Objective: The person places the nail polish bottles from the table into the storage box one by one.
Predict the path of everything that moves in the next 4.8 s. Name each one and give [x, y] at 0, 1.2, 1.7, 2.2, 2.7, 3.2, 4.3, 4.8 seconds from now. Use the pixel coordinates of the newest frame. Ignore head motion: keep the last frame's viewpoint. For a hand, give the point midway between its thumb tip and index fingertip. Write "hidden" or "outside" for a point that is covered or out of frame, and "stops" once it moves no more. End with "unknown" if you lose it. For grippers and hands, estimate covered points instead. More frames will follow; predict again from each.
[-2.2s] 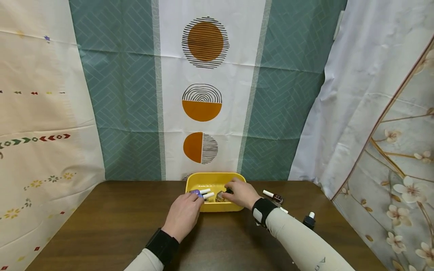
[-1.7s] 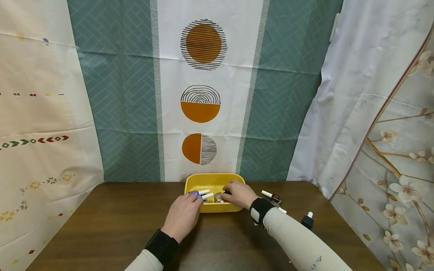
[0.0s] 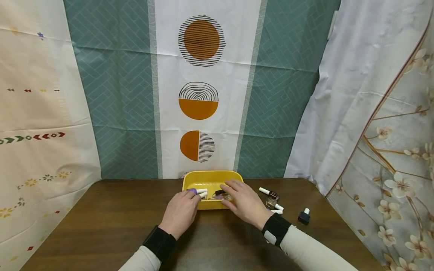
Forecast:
purple nail polish bottle with white cap: [275, 212] [275, 212] [275, 212] [275, 212] [275, 212] [275, 212] [275, 212] [265, 215]
right hand: [219, 196] [226, 203] [236, 201] [243, 200] [254, 203] [258, 208] [258, 214] [259, 214]

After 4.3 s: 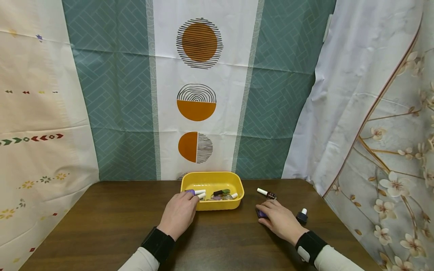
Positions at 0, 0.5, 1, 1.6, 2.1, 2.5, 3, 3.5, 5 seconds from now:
purple nail polish bottle with white cap: [262, 214] [262, 214] [262, 214] [261, 214] [260, 214] [260, 214] [255, 207] [249, 200] [225, 190]

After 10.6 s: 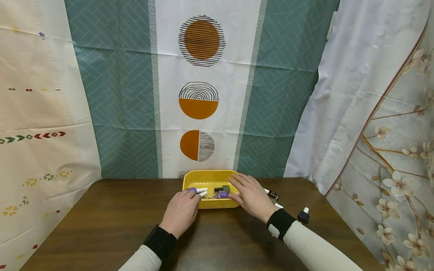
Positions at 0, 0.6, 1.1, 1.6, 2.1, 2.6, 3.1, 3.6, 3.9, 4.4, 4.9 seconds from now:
right hand: [226, 188] [238, 189] [249, 190] [258, 189] [262, 193] [263, 199] [264, 201] [266, 203] stops

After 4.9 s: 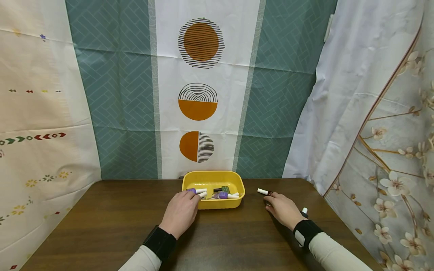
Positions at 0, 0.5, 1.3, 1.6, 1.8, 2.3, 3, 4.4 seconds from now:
brownish glitter nail polish bottle with white cap: [269, 203] [268, 204] [267, 201] [265, 200] [263, 198] [256, 194] [241, 187] [224, 186]
right hand: [264, 205] [264, 205] [262, 203] [261, 201] [258, 198] [249, 194] [235, 189] [219, 188]

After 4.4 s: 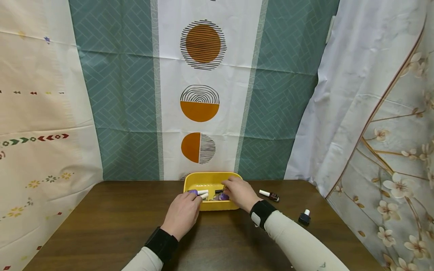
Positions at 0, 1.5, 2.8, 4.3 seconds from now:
right hand: [221, 189] [220, 193] [223, 189] [248, 185]

